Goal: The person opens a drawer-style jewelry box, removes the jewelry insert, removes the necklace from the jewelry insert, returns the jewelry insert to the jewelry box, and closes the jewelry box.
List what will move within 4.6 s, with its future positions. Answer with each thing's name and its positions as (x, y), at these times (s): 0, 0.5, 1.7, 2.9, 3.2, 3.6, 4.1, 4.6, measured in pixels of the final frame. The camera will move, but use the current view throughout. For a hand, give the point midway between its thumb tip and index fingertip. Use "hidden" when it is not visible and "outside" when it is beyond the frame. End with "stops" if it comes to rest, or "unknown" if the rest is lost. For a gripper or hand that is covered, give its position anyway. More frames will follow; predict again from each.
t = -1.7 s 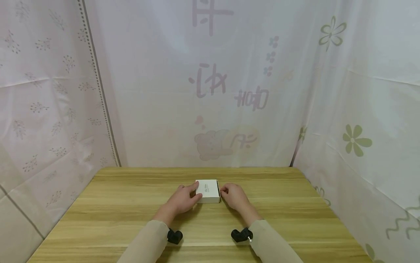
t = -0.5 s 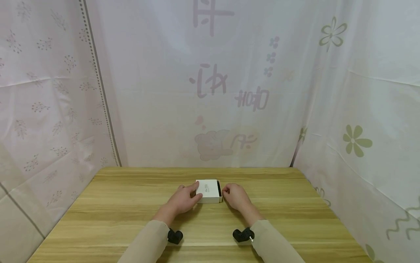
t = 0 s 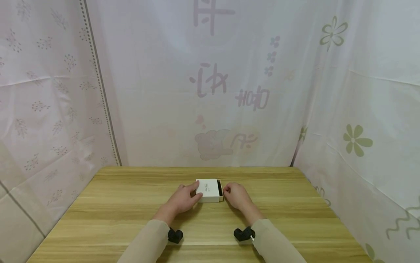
right hand: (231, 192) (232, 192) (235, 192) (237, 192) (238, 192) (240, 192) stops

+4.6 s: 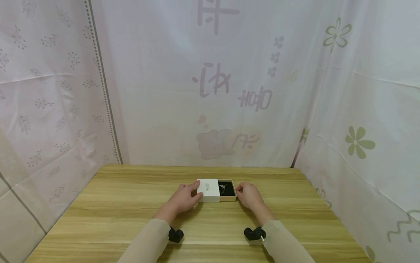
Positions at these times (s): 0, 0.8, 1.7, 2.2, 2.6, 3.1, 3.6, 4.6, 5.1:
right hand: (244, 192) (245, 192) (246, 192) (247, 192) (243, 183) (240, 184) (239, 186) (239, 187) (238, 183)

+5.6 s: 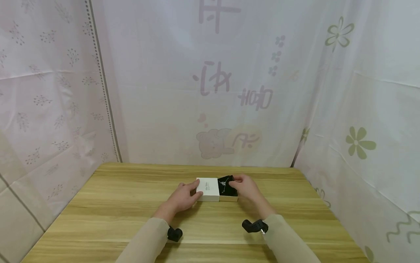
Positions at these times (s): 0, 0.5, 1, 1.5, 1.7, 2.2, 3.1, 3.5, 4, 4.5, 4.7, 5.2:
black square jewelry insert: (226, 186) (226, 185) (228, 182) (229, 174) (230, 172) (230, 163) (222, 152) (216, 154) (211, 156) stops
silver pendant necklace: (224, 184) (225, 183) (228, 179) (229, 171) (228, 169) (228, 161) (221, 150) (216, 151) (210, 153) stops
left hand: (208, 186) (208, 186) (208, 186) (208, 186) (208, 186) (208, 186) (208, 186) (208, 186) (204, 183) (200, 178) (201, 172) (202, 153)
right hand: (238, 180) (240, 188) (243, 182) (244, 174) (244, 171) (244, 164) (237, 153) (233, 154) (227, 156) stops

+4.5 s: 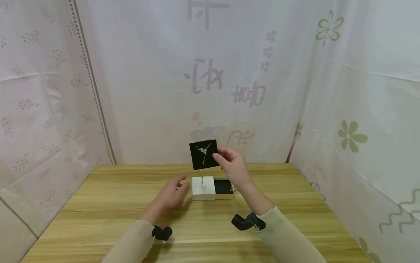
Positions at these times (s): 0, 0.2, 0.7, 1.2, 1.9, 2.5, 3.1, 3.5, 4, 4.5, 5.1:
silver pendant necklace: (203, 151) (203, 151) (201, 153) (203, 153) (203, 154) (203, 154) (204, 154) (204, 153) (207, 154) (205, 148) (202, 143)
left hand: (196, 177) (195, 171) (195, 152) (211, 157) (213, 157) (215, 156) (213, 156) (209, 153) (212, 152) (209, 145) (205, 140)

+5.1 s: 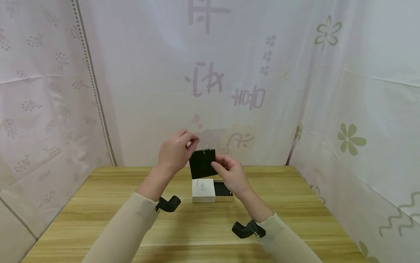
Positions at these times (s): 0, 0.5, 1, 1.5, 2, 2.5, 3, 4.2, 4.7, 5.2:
black square jewelry insert: (203, 164) (206, 162) (210, 162) stops
silver pendant necklace: (201, 145) (195, 141) (184, 145) (171, 148) (167, 151) (156, 164) (148, 175) (148, 194) stops
left hand: (205, 142) (198, 137) (189, 132) (179, 132) (171, 136) (160, 147) (153, 160) (152, 187) (150, 193) (148, 196)
right hand: (219, 162) (223, 162) (226, 162) stops

